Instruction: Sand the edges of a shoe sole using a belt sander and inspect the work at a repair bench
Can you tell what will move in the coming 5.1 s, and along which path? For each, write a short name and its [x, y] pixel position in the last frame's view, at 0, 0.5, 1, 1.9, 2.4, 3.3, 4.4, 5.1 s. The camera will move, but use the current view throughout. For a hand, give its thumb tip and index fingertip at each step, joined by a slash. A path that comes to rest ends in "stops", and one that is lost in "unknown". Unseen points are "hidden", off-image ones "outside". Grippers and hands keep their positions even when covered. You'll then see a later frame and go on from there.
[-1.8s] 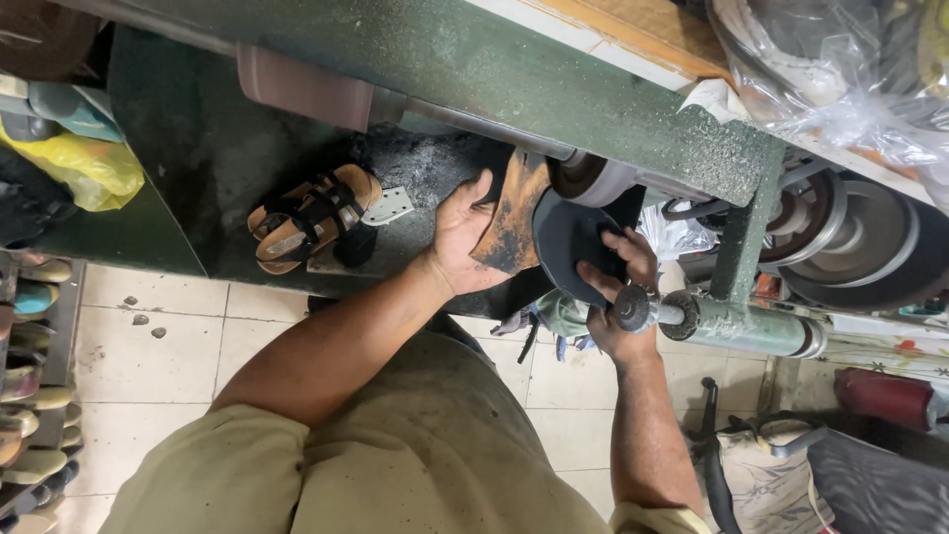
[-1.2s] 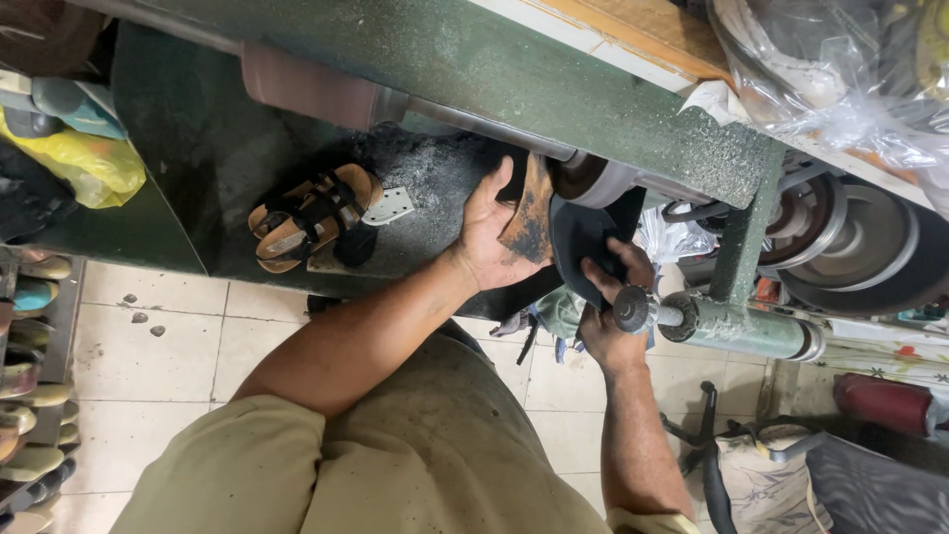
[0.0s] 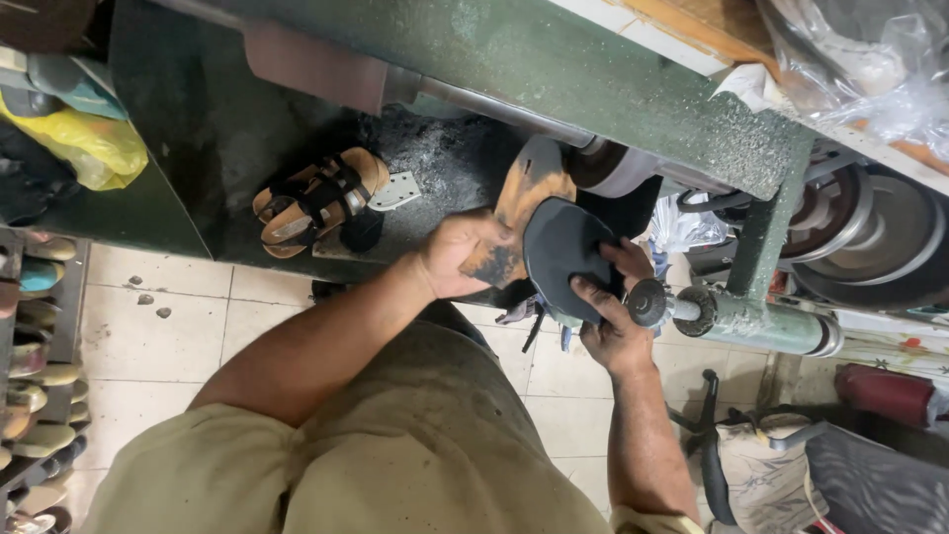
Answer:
black rubber shoe sole: [568, 258] [590, 244] [599, 238] [529, 294] [567, 253] [600, 236] [605, 226] [598, 232]
worn orange backing piece: [519, 205] [532, 202] [547, 194] [501, 219] [520, 204] [554, 201] [562, 193] [556, 189]
left hand: [516, 232]/[537, 221] [522, 205]/[550, 193] [535, 170]/[577, 178] [487, 262]/[472, 268] [509, 240]/[535, 222] [553, 204]/[588, 198] [561, 178]/[599, 165] [565, 234]/[579, 221]
right hand: [588, 283]/[570, 276] [608, 280]/[593, 260] [609, 265]/[599, 247] [541, 326]/[526, 317] [588, 285]/[575, 270] [619, 288]/[603, 256] [603, 278]/[607, 233] [599, 294]/[605, 248]

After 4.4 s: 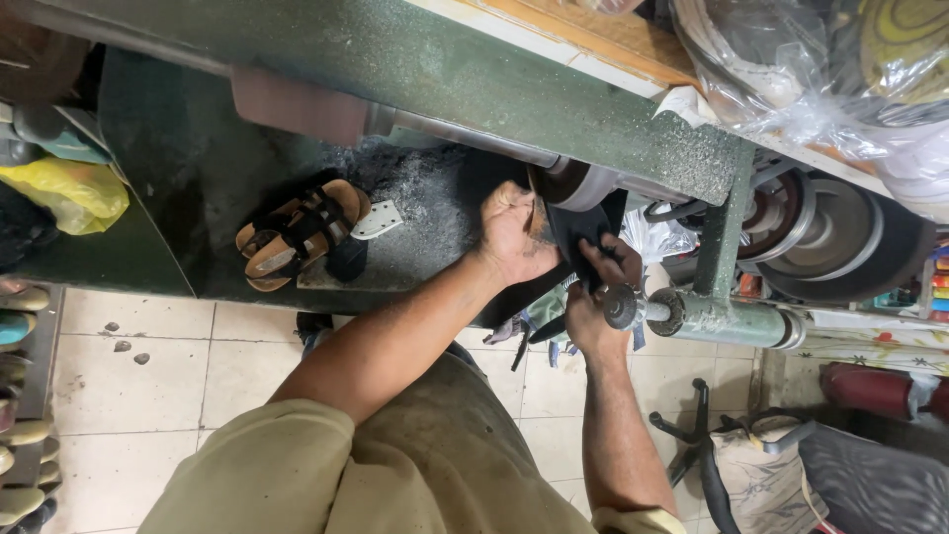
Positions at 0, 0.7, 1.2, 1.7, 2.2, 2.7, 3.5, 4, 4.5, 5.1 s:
black rubber shoe sole: [578, 237] [573, 244] [578, 244] [567, 255] [578, 241] [559, 258] [551, 250] [553, 259] [549, 258] [563, 253]
worn orange backing piece: [535, 209] [531, 206] [536, 205] [522, 215] [533, 204] [517, 220] [505, 201] [518, 197] [501, 214] [518, 212]
left hand: [534, 195]/[567, 181] [542, 248]/[554, 235] [556, 265]/[570, 247] [523, 285]/[532, 253] [544, 256]/[546, 237] [521, 299]/[535, 260] [517, 267]/[505, 253] [527, 260]/[518, 238] [495, 289]/[502, 252] [523, 277]/[523, 248]
right hand: [581, 288]/[581, 244] [578, 302]/[579, 258] [586, 301]/[583, 257] [584, 293]/[574, 267] [576, 292]/[570, 251] [565, 287]/[564, 273] [567, 280]/[555, 271] [564, 293]/[557, 276] [571, 293]/[556, 276] [582, 285]/[569, 268]

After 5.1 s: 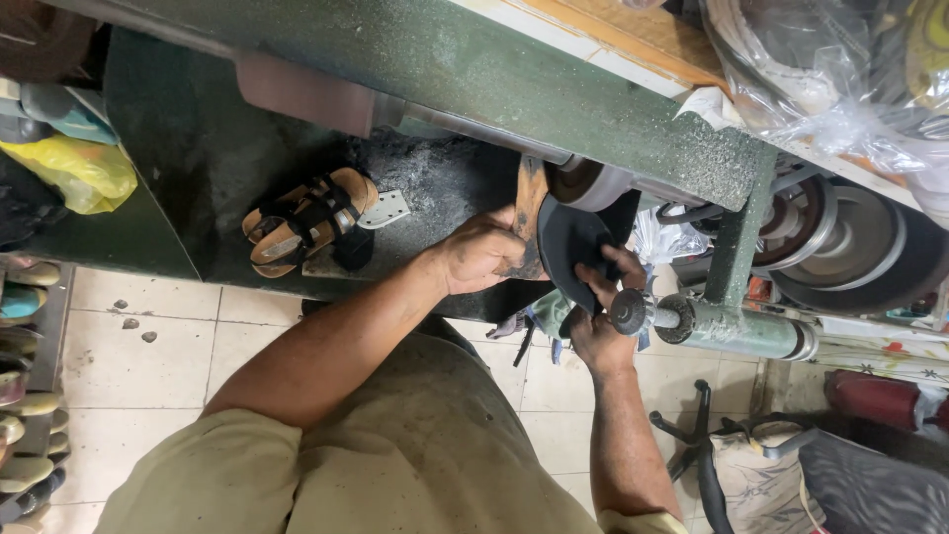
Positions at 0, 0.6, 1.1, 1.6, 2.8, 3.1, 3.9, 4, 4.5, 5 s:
black rubber shoe sole: [574, 251] [577, 247] [564, 254] [578, 255] [559, 259] [575, 255] [569, 265] [553, 286] [483, 315] [449, 327]
worn orange backing piece: [529, 208] [536, 201] [520, 210] [537, 212] [523, 205] [538, 212] [541, 223] [540, 224] [401, 225] [403, 217]
left hand: [532, 275]/[534, 245] [532, 254]/[542, 227] [511, 281]/[537, 244] [528, 275]/[556, 242] [514, 287]/[540, 253] [539, 278]/[565, 244] [534, 303]/[563, 271] [520, 318]/[546, 294] [399, 259]/[392, 233] [443, 314]/[450, 309]
right hand: [592, 284]/[579, 267] [591, 284]/[582, 256] [583, 292]/[567, 272] [589, 287]/[580, 266] [569, 296]/[560, 274] [577, 304]/[576, 265] [572, 318]/[569, 285] [553, 325]/[548, 307] [489, 343]/[497, 331] [427, 387]/[511, 326]

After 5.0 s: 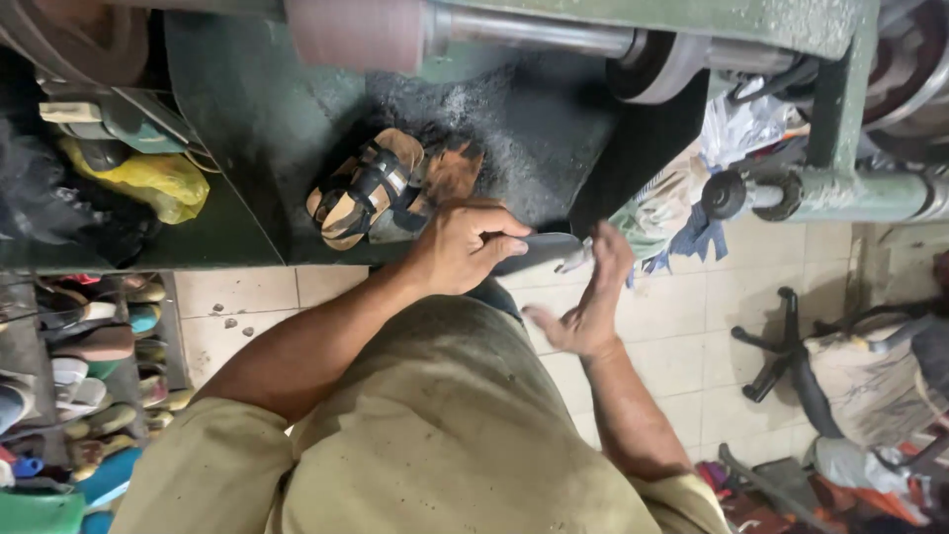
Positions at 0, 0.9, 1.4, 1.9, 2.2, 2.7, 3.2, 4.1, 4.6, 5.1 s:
black rubber shoe sole: [534, 251] [515, 227] [552, 166] [564, 161] [575, 175] [573, 170] [571, 195] [641, 156] [629, 164] [637, 158]
left hand: [525, 239]/[531, 233] [490, 218]/[487, 209] [535, 151]/[517, 141] [562, 131]/[545, 117] [569, 155]/[545, 143] [573, 143]/[559, 141] [586, 176]/[550, 151] [610, 170]/[623, 98] [601, 189]/[621, 98] [614, 178]/[625, 99]
right hand: [523, 312]/[599, 235] [561, 233]/[570, 230] [606, 170]/[611, 94] [593, 145]/[585, 84] [613, 174]/[607, 89] [592, 159]/[592, 85] [589, 217]/[603, 170] [644, 207]/[674, 123] [637, 226]/[655, 138] [641, 216]/[663, 131]

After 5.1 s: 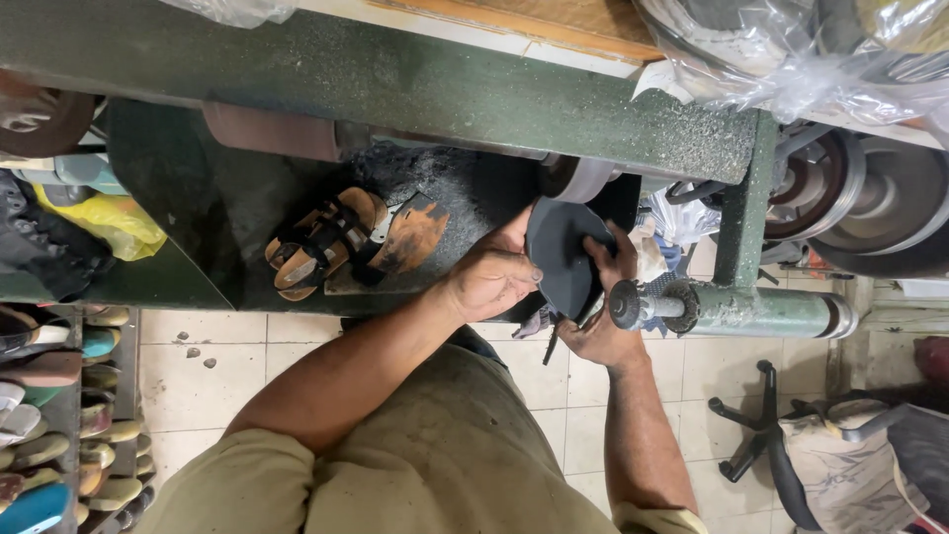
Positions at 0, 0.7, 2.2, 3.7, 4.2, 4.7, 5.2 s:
black rubber shoe sole: [566, 258] [558, 262] [515, 296] [317, 265] [270, 243] [233, 275] [243, 272]
left hand: [542, 275]/[559, 201] [535, 288]/[552, 202] [500, 357]/[519, 259] [300, 295]/[303, 271] [228, 248]/[243, 211] [204, 293]/[218, 251] [219, 292]/[228, 253]
right hand: [570, 313]/[589, 237] [557, 315]/[576, 245] [477, 350]/[538, 276] [352, 228]/[326, 198] [402, 190]/[326, 115] [392, 211]/[275, 140] [385, 208]/[293, 145]

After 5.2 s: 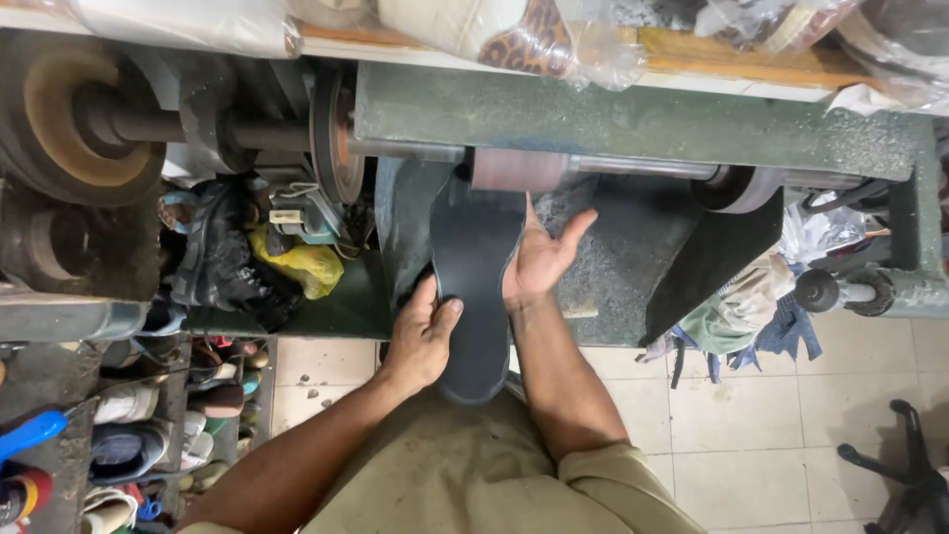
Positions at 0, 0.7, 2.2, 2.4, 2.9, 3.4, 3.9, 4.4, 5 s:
black rubber shoe sole: [474, 282] [502, 264] [520, 276] [520, 252] [520, 270] [498, 248] [495, 284] [492, 248] [491, 244]
left hand: [460, 297]/[458, 269] [484, 267]/[482, 238] [397, 197]/[495, 172] [425, 180]/[502, 152] [407, 207]/[499, 175] [409, 174]/[470, 143] [387, 214]/[468, 191] [412, 189]/[464, 168] [420, 183]/[470, 156]
right hand: [584, 223]/[516, 180] [609, 207]/[539, 155] [546, 305]/[550, 284] [539, 263]/[545, 245] [540, 282]/[544, 260] [513, 247]/[519, 225] [521, 319]/[522, 282] [501, 245]/[505, 221] [496, 260]/[497, 230]

